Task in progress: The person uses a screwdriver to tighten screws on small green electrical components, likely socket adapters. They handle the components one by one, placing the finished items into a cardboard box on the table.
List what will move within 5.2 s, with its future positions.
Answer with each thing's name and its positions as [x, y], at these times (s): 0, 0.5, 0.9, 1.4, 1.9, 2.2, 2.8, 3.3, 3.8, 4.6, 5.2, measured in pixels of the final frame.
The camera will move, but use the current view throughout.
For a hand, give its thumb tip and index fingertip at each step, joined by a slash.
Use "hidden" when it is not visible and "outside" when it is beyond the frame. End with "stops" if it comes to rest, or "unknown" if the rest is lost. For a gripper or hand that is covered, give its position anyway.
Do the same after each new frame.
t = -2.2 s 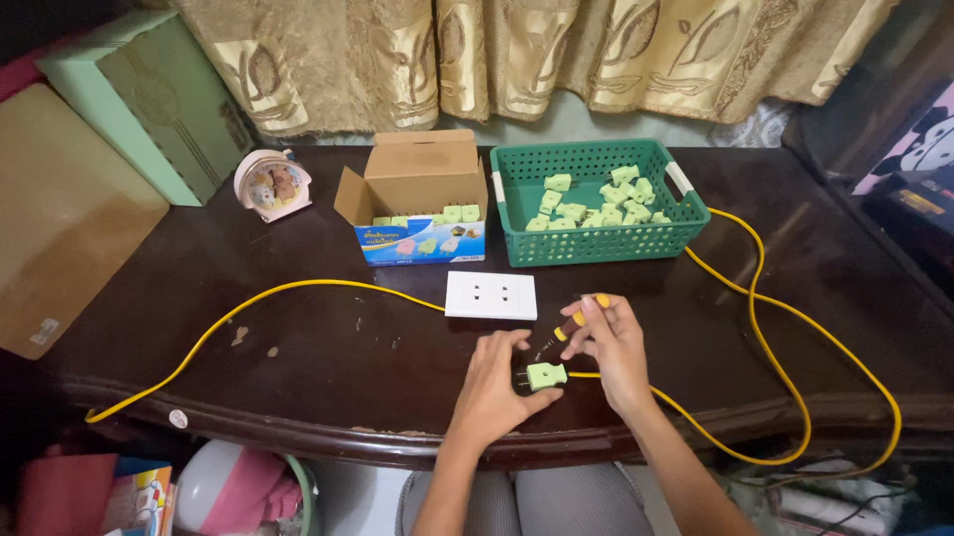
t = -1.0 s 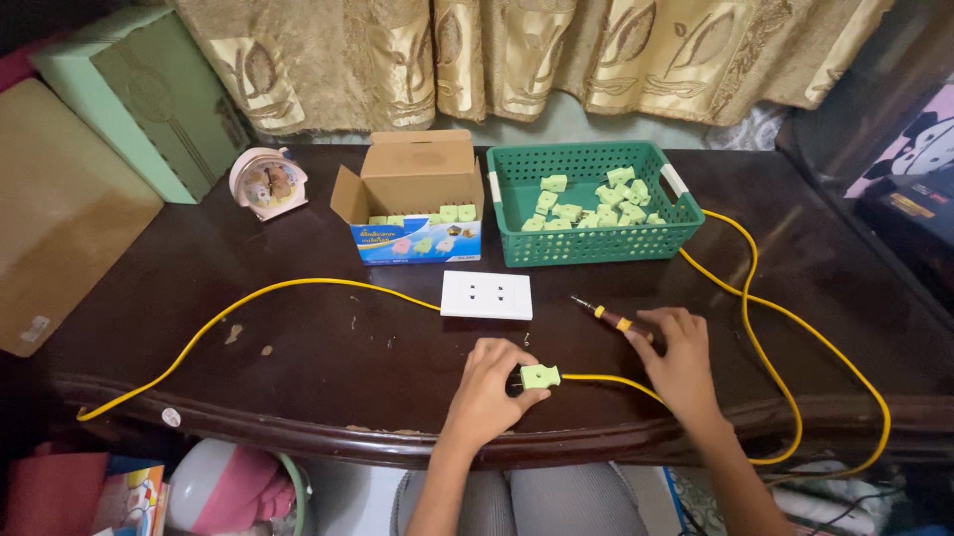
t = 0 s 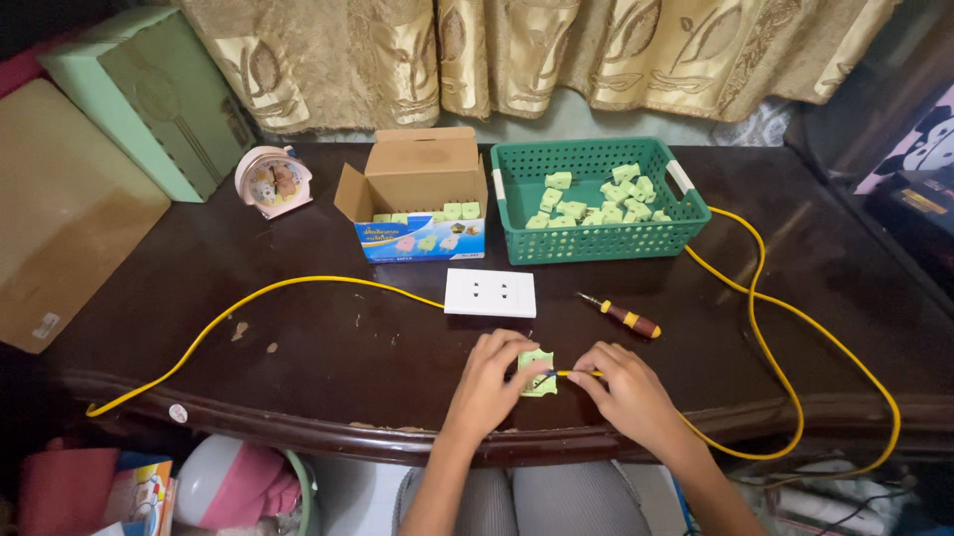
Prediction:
yellow and maroon screwdriver: [623, 316] [623, 316] [623, 316] [623, 316] [623, 316] [623, 316] [617, 313] [560, 332] [593, 316] [568, 332] [563, 332]
brass plug prong: hidden hidden hidden hidden [523, 356] [517, 354] [496, 342] [513, 302] [536, 286] [515, 285] [518, 304]
brass plug prong: hidden hidden hidden hidden [524, 347] [519, 347] [500, 344] stops
yellow electrical cable: [701, 433] [707, 439] [715, 444] [717, 445] [712, 442] [713, 439] [711, 400] stops
white double socket box: [490, 293] [490, 293] [490, 293] [490, 293] [490, 293] [490, 293] [490, 293] [490, 293] [486, 293] [450, 289] [450, 289]
left hand: [545, 368]/[539, 350] [555, 389]/[537, 343] [552, 389]/[534, 360] [533, 360]/[531, 347] [515, 352]/[520, 354] [510, 351]/[517, 351] [483, 342]/[488, 345] [507, 312]/[504, 306] [533, 285]/[532, 290] [507, 289]/[513, 286] [513, 312]/[512, 301]
right hand: [572, 375]/[581, 379] [579, 361]/[583, 367] [583, 360]/[586, 366] [587, 352]/[592, 362] [573, 351]/[576, 357] [567, 354]/[568, 361] [607, 320]/[621, 307] [544, 337]/[556, 320] [581, 313]/[591, 305] [548, 335]/[566, 319] [545, 336]/[551, 321]

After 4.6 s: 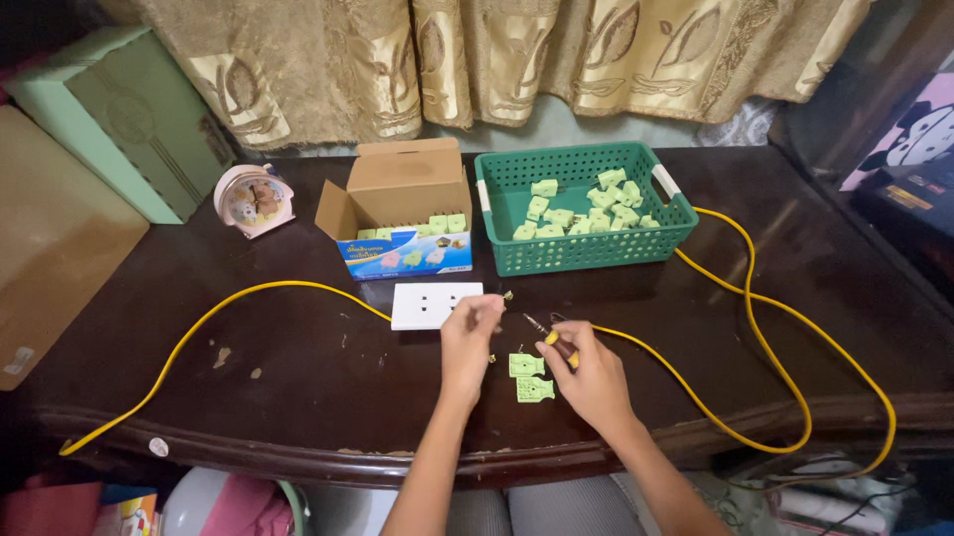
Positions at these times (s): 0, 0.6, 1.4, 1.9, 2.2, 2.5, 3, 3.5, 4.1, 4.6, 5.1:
brass plug prong: [505, 298] [509, 317] [514, 320] stops
left hand: [497, 303]/[503, 299] [504, 326]/[503, 314] [513, 337]/[511, 322] [512, 336]/[511, 323] [514, 337]/[513, 325] [513, 337]/[513, 324] [509, 336]/[512, 326] stops

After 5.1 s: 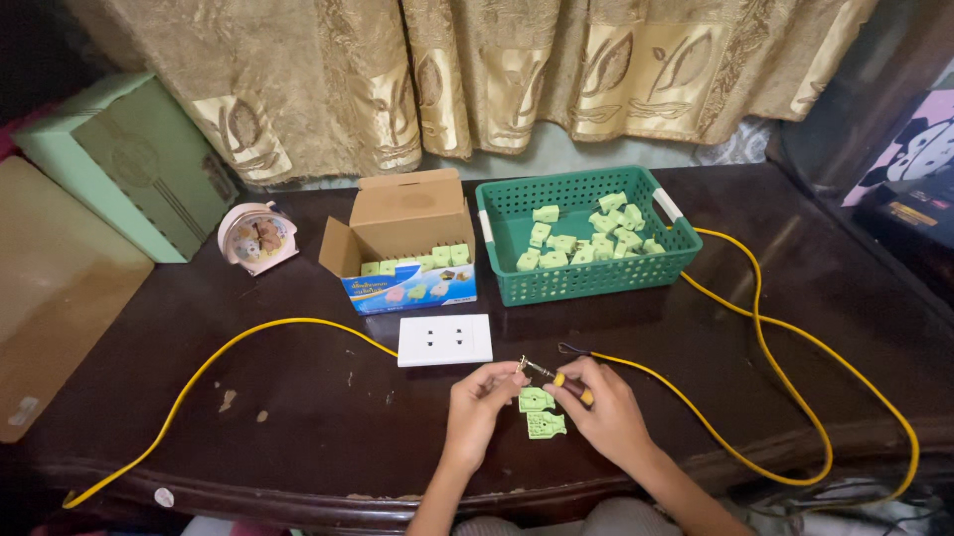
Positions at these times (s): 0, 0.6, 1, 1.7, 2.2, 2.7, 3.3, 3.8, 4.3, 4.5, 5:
brass plug prong: [523, 362] [523, 365] [523, 363] [523, 365] [522, 365] [523, 365] [525, 367] [525, 368] [526, 369] [527, 371] [534, 418]
left hand: [521, 379]/[523, 367] [522, 381]/[524, 372] [521, 382]/[522, 370] [522, 382]/[523, 373] [519, 383]/[523, 372] [522, 382]/[524, 373] [522, 384]/[525, 374] [522, 384]/[526, 374] [520, 384]/[527, 374] [522, 387]/[525, 371] [527, 420]/[534, 415]

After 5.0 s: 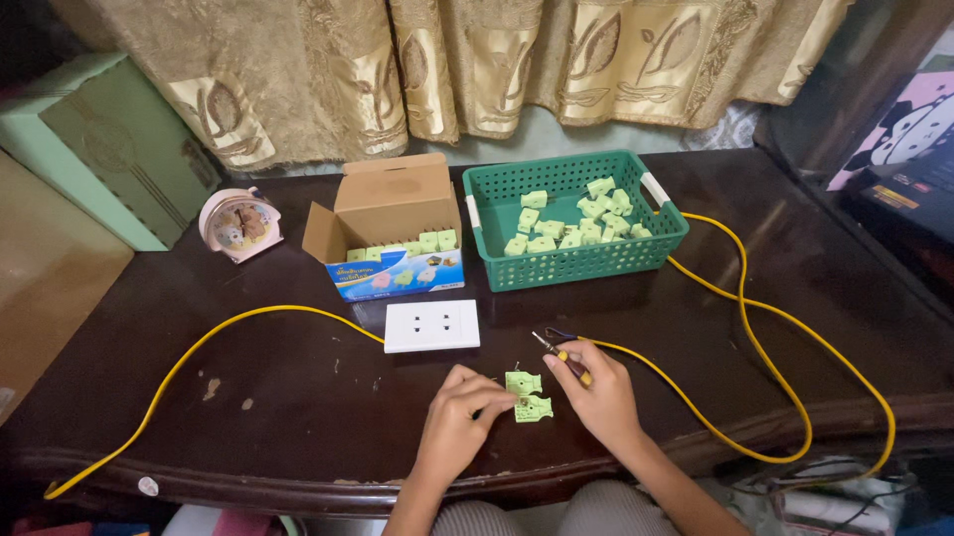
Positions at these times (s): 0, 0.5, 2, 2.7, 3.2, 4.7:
yellow and maroon screwdriver: [571, 363] [570, 363] [557, 364] [553, 369] stops
left hand: [513, 402]/[520, 397] [497, 405]/[519, 396] [490, 355]/[493, 351] stops
right hand: [550, 362]/[557, 357] [550, 362]/[557, 357] [544, 370]/[549, 356] [537, 374]/[547, 361] [534, 379]/[550, 366] [534, 374]/[537, 356]

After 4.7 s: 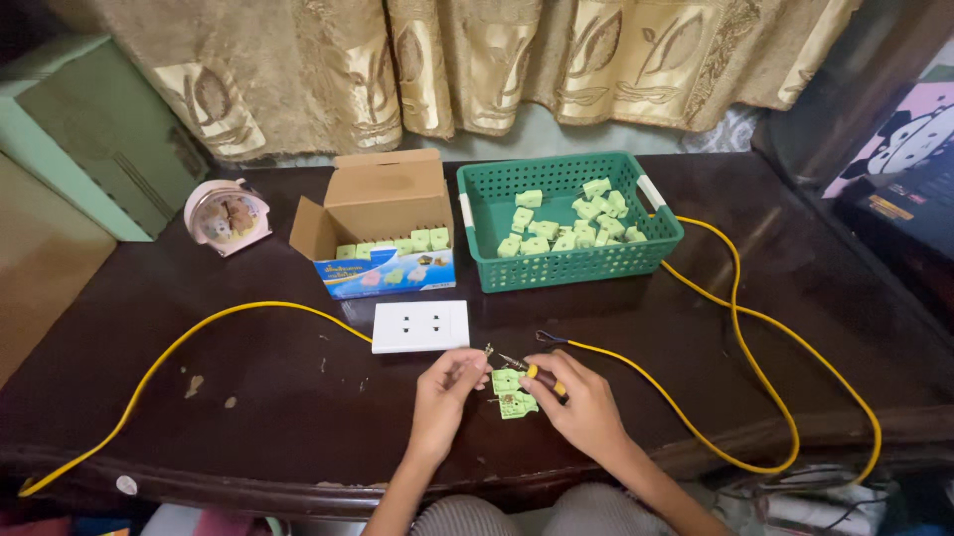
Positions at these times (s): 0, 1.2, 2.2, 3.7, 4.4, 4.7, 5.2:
left hand: [482, 363]/[486, 358] [491, 368]/[496, 359] [490, 365]/[496, 356] [497, 372]/[501, 363] stops
right hand: [524, 382]/[527, 363] [526, 382]/[534, 367] [524, 379]/[527, 362] [526, 384]/[542, 380] [524, 387]/[535, 363] [524, 383]/[532, 369] [525, 390]/[534, 360]

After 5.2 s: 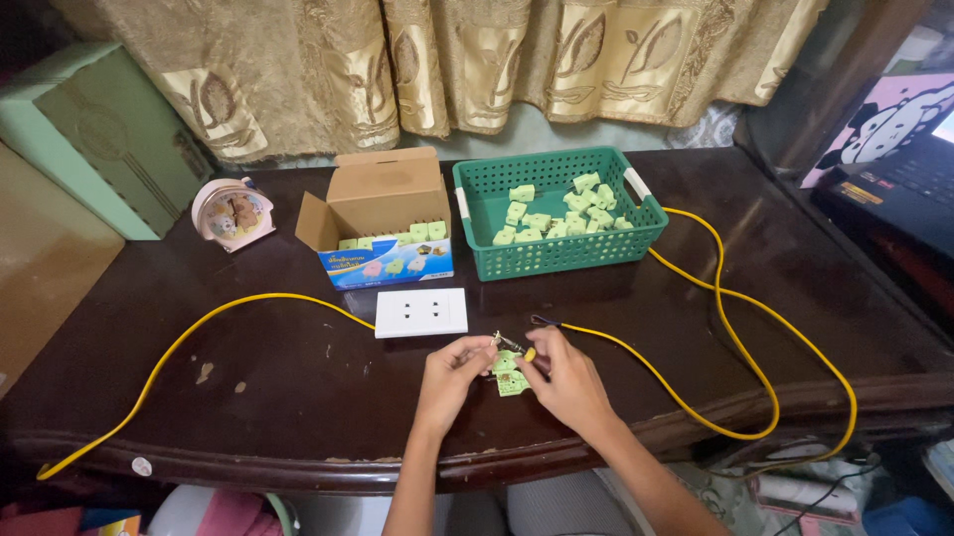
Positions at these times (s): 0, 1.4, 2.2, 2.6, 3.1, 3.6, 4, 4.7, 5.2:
yellow and maroon screwdriver: [538, 360] [539, 357] [558, 344] [560, 344] [569, 352] stops
brass plug prong: [496, 338] [499, 339] [504, 387] [503, 387] [500, 393] [499, 391] [487, 388] stops
left hand: [493, 355]/[495, 342] [497, 355]/[499, 342] [499, 386]/[507, 378] [491, 395]/[505, 388] [510, 397]/[505, 394] [506, 395]/[504, 389] [503, 395]/[489, 361] [471, 374]/[472, 358] [469, 374]/[472, 362]
right hand: [520, 365]/[529, 336] [523, 361]/[535, 351] [535, 342]/[547, 335] [539, 341]/[549, 330] [507, 358]/[502, 343] [503, 368]/[505, 353] [510, 387]/[513, 378] [498, 394]/[502, 387] [500, 394]/[499, 386]

